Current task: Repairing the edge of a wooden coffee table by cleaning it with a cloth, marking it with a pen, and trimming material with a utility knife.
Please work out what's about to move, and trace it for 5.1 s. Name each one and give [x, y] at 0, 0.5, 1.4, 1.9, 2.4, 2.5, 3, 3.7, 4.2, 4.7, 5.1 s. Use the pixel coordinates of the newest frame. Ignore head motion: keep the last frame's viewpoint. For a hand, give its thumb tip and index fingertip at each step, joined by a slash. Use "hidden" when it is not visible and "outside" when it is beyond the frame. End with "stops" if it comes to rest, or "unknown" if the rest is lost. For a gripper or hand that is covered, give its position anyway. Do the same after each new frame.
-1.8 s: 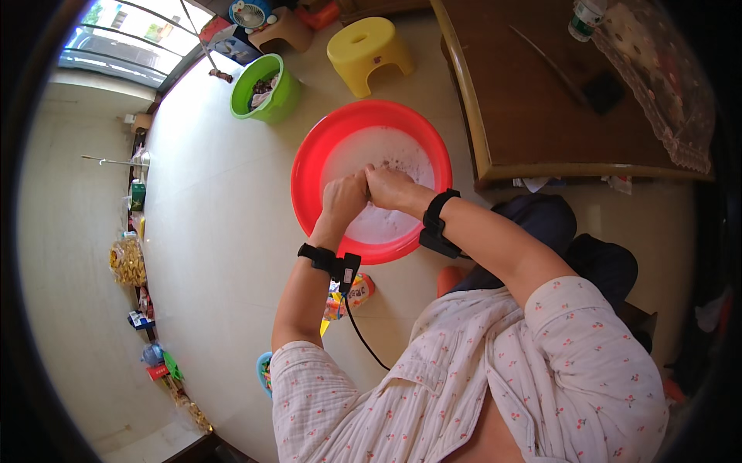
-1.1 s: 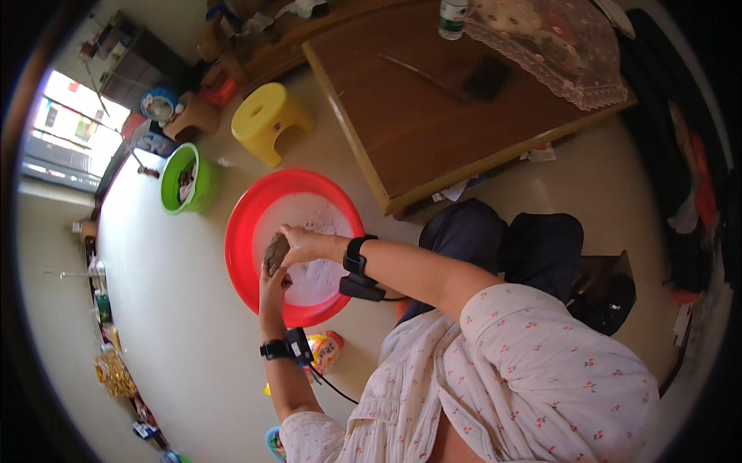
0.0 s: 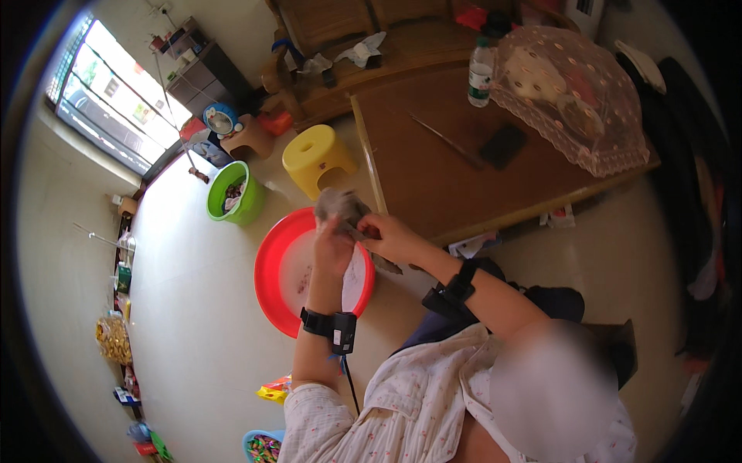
gray-brown cleaning cloth: [343, 213] [394, 150] [366, 102] [364, 222] [368, 143] [368, 146] [379, 206] [531, 214] [603, 190] [568, 191] [487, 212]
left hand: [332, 215]/[336, 196] [396, 210]/[385, 187] [409, 244]/[396, 224] [402, 236]/[385, 216] [403, 241]/[384, 222] [403, 242]/[381, 223] [372, 242]/[344, 234] [386, 262]/[375, 246] [397, 256]/[372, 232] [399, 256]/[377, 233] [404, 252]/[378, 230]
right hand: [362, 244]/[360, 227] [390, 134]/[397, 122] [364, 118]/[361, 120] [366, 218]/[356, 220] [377, 144]/[365, 143] [378, 146]/[365, 146] [392, 214]/[384, 214] [533, 225]/[535, 209] [605, 187]/[615, 186] [566, 204]/[570, 194] [486, 231]/[487, 218]

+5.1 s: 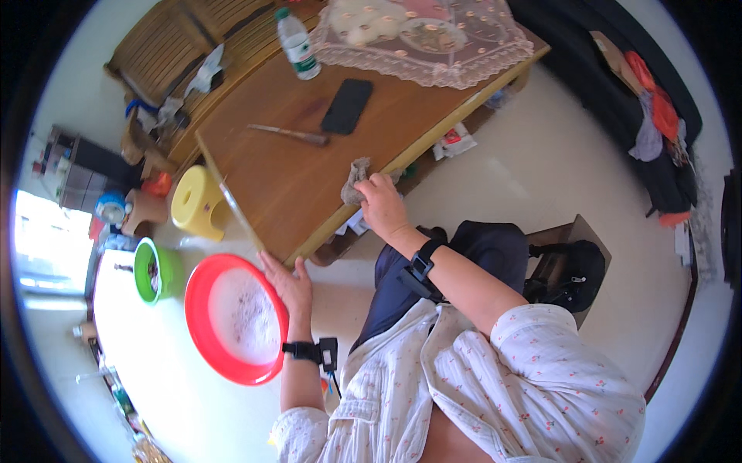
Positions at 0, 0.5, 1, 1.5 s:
gray-brown cleaning cloth: [356, 183] [312, 242] [376, 172] [446, 120]
left hand: [298, 260]/[262, 253] [276, 265]/[263, 251] [286, 265]/[266, 251] [279, 272]/[256, 261]
right hand: [364, 201]/[358, 189] [315, 256]/[311, 251] [393, 184]/[386, 181] [455, 130]/[448, 123]

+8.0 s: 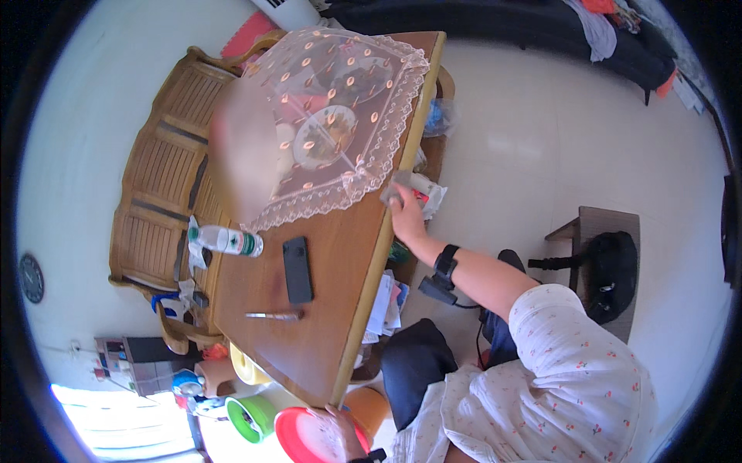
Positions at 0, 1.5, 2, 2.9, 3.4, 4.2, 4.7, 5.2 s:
gray-brown cleaning cloth: [394, 189] [309, 388] [300, 367] stops
dark wooden stool: [601, 272] [601, 272] [601, 272] [600, 245] [590, 184] [581, 172] [616, 158] [609, 149]
black waist bag: [610, 274] [610, 274] [610, 274] [610, 241] [611, 180] [602, 164] [626, 152] [619, 136]
red plastic stool: hidden hidden hidden hidden [489, 357] [517, 321] hidden hidden
right hand: [392, 205]/[394, 189] [310, 410]/[294, 392] [493, 330]/[478, 312] [604, 298]/[595, 299] [624, 251]/[616, 249] [625, 245]/[616, 243] [620, 227]/[607, 232] [606, 208]/[608, 214]

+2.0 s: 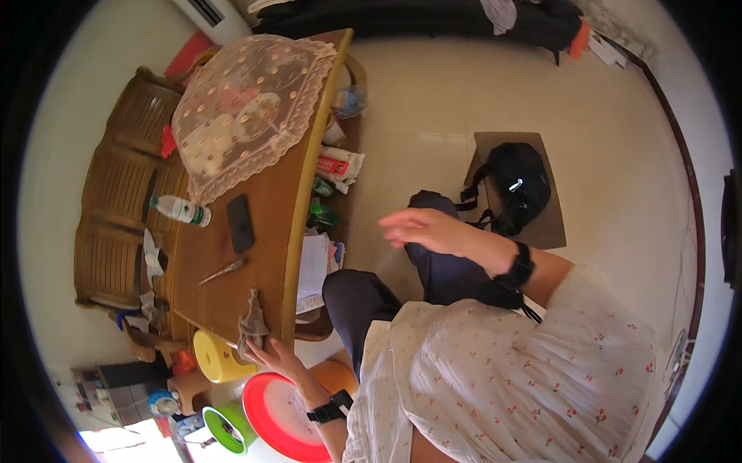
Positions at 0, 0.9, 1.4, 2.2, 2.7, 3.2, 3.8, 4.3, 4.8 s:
long metal tool with a wooden handle: [223, 272] [223, 272] [223, 272] [223, 272] [223, 272] [223, 272] [223, 272] [226, 284] [297, 226]
dark wooden stool: [517, 190] [509, 182] [496, 137] [490, 130] [513, 114] [494, 107] [486, 102] stops
black waist bag: [517, 185] [518, 177] [513, 129] [504, 117] [521, 106] [500, 93] [487, 86] stops
red plastic stool: hidden hidden [430, 304] [456, 276] hidden hidden hidden hidden [421, 179]
left hand: [271, 341]/[246, 340] [417, 297]/[418, 295] [431, 341]/[437, 338] [470, 292]/[469, 296] [407, 252]/[410, 255] [352, 233]/[352, 230] [262, 284]/[260, 296] [238, 288]/[237, 301] [311, 249]/[304, 245]
right hand: [395, 234]/[384, 227] [529, 232]/[520, 234] [538, 187]/[530, 186] [539, 182]/[529, 181] [534, 170]/[522, 176] [514, 154]/[517, 159] [552, 119]/[556, 117] [462, 62]/[447, 59] [354, 157]/[343, 154]

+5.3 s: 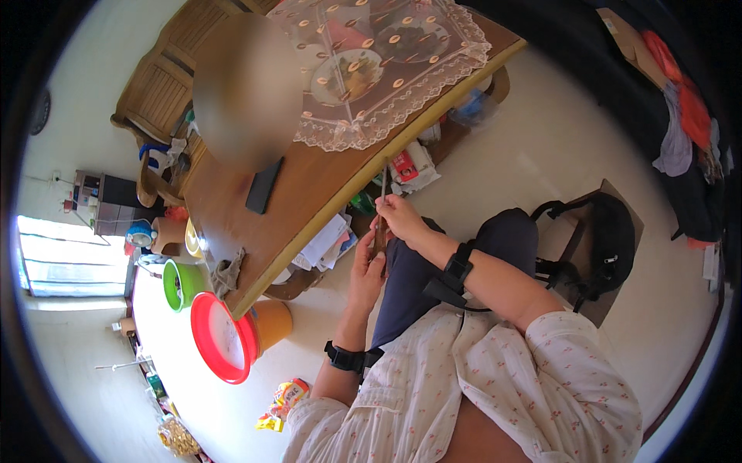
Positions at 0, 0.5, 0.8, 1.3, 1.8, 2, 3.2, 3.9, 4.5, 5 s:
long metal tool with a wooden handle: [381, 212] [392, 209] [420, 169] [400, 171] [409, 149] [405, 140] [371, 160] [347, 186] [309, 222] [299, 234]
left hand: [376, 256]/[375, 233] [409, 247]/[394, 218] [435, 228]/[429, 204] [397, 182]/[400, 175] [399, 148]/[411, 144] [394, 145]/[406, 139] [362, 168]/[375, 160] [340, 191]/[351, 182] [309, 223]/[318, 214] [298, 236]/[306, 228]
right hand: [375, 202]/[375, 208] [389, 212]/[391, 202] [443, 189]/[436, 176] [441, 184]/[419, 166] [454, 146]/[438, 133] [444, 129]/[430, 122] [403, 148]/[401, 138] [376, 174]/[374, 165] [335, 209]/[336, 200] [320, 229]/[323, 217]

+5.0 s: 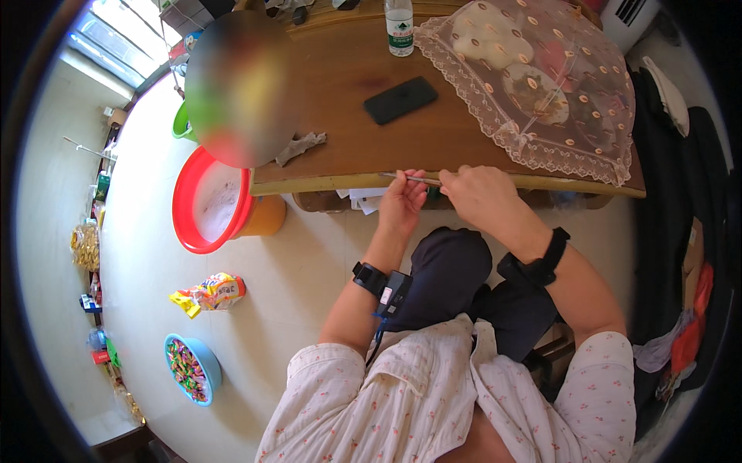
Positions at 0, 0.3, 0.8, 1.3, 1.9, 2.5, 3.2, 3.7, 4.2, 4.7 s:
long metal tool with a wooden handle: [422, 179] [374, 180] [347, 185] [452, 231] [476, 207] [462, 185] [462, 183] [468, 187] [485, 184] [511, 184]
left hand: [394, 172]/[406, 172] [352, 172]/[364, 171] [326, 176]/[338, 175] [450, 188]/[461, 195] [455, 228]/[461, 206] [434, 204]/[447, 181] [431, 201]/[438, 178] [439, 204]/[442, 189] [457, 200]/[458, 184] [488, 201]/[489, 187]
right hand: [444, 192]/[452, 184] [398, 190]/[406, 183] [370, 196]/[376, 188] [454, 250]/[462, 229] [469, 203]/[462, 213] [465, 175]/[451, 183] [466, 173]/[452, 182] [476, 177]/[460, 186] [494, 172]/[478, 180] [514, 173]/[496, 177]

